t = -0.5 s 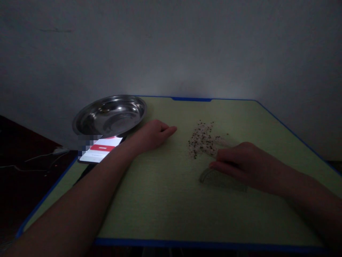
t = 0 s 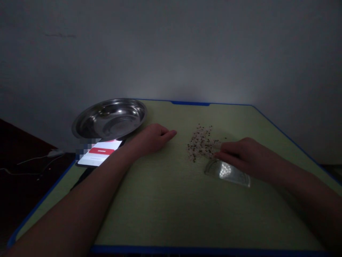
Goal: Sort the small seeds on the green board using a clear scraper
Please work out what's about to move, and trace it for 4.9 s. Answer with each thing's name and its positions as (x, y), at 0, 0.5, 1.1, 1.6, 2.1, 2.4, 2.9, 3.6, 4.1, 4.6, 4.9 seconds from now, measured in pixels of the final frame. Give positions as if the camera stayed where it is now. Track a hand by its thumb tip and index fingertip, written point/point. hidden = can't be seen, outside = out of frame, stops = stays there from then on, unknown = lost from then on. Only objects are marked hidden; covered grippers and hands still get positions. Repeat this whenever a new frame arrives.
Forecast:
clear plastic protractor scraper: (228, 172) (224, 172) (228, 203) (238, 197) (239, 161) (237, 168) (236, 191) (215, 197) (234, 159) (230, 156) (230, 152)
right hand: (214, 155)/(229, 164) (213, 155)/(228, 165) (217, 180)/(230, 191) (230, 177)/(243, 190) (232, 145)/(241, 157) (231, 154)/(241, 165) (229, 171)/(239, 183) (205, 177)/(219, 189) (230, 144)/(239, 153) (221, 141)/(232, 152) (224, 137)/(234, 147)

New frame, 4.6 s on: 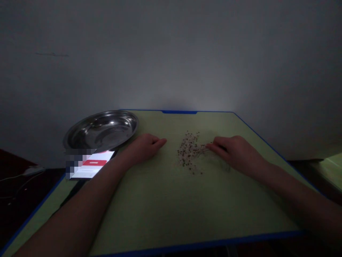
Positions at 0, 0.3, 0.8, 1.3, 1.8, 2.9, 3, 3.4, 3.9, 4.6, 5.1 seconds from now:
clear plastic protractor scraper: (214, 158) (214, 155) (221, 168) (220, 177) (217, 175) (216, 182) (219, 187) (216, 179) (210, 212) (210, 191) (209, 177)
right hand: (206, 146)/(216, 155) (208, 142)/(217, 151) (214, 161)/(223, 165) (212, 172)/(221, 178) (209, 171)/(216, 176) (208, 181)/(213, 183) (210, 186)/(215, 188) (207, 178)/(216, 181) (198, 212)/(206, 212) (202, 186)/(207, 192) (201, 171)/(208, 176)

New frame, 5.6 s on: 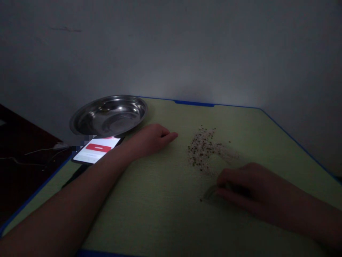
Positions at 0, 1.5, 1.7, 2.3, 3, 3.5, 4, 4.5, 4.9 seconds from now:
clear plastic protractor scraper: (226, 199) (229, 178) (224, 174) (216, 190) (220, 182) (219, 195) (210, 251) (201, 251) (207, 241)
right hand: (216, 192)/(225, 200) (219, 165)/(222, 169) (213, 164)/(215, 167) (209, 177)/(211, 183) (210, 173)/(209, 177) (205, 184)/(207, 189) (204, 236)/(207, 245) (190, 244)/(201, 247) (194, 230)/(209, 238)

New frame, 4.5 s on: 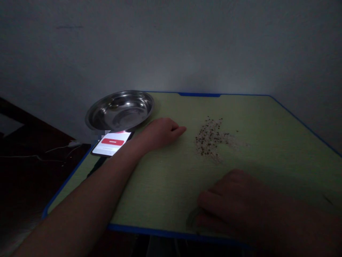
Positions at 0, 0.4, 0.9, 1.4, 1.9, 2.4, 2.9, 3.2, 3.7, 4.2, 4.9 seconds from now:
clear plastic protractor scraper: (213, 226) (219, 218) (235, 153) (227, 160) (225, 169) (226, 172) (222, 175) (221, 175) (221, 175) (220, 184) (218, 196)
right hand: (203, 220)/(213, 223) (206, 209)/(219, 216) (223, 146)/(229, 150) (218, 152)/(224, 157) (214, 159)/(221, 164) (215, 161)/(224, 168) (212, 166)/(219, 171) (212, 166)/(220, 172) (211, 166)/(219, 172) (207, 174)/(216, 180) (206, 186)/(218, 192)

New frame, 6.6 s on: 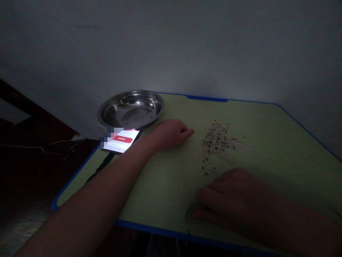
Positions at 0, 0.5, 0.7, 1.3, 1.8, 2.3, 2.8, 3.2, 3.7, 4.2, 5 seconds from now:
clear plastic protractor scraper: (211, 219) (213, 238) (238, 222) (229, 172) (228, 167) (229, 173) (232, 187) (231, 233) (235, 188) (239, 162) (240, 177)
right hand: (195, 211)/(208, 212) (197, 236)/(206, 224) (223, 212)/(242, 220) (220, 161)/(230, 166) (222, 159)/(226, 162) (221, 163)/(224, 166) (221, 177)/(232, 185) (222, 224)/(233, 233) (223, 179)/(234, 189) (228, 150)/(232, 158) (227, 165)/(233, 172)

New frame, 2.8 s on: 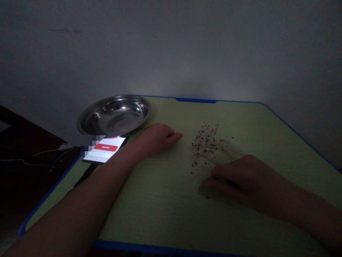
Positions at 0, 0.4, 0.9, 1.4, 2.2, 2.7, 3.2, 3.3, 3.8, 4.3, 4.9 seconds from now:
clear plastic protractor scraper: (221, 191) (221, 243) (224, 192) (228, 165) (229, 180) (225, 186) (218, 241) (218, 245) (211, 241) (201, 171) (211, 120)
right hand: (210, 182)/(222, 189) (211, 233)/(223, 242) (212, 184)/(224, 193) (217, 153)/(222, 160) (216, 169)/(222, 175) (210, 175)/(219, 182) (206, 229)/(216, 238) (207, 235)/(218, 247) (206, 233)/(221, 242) (192, 163)/(202, 166) (203, 113)/(210, 113)

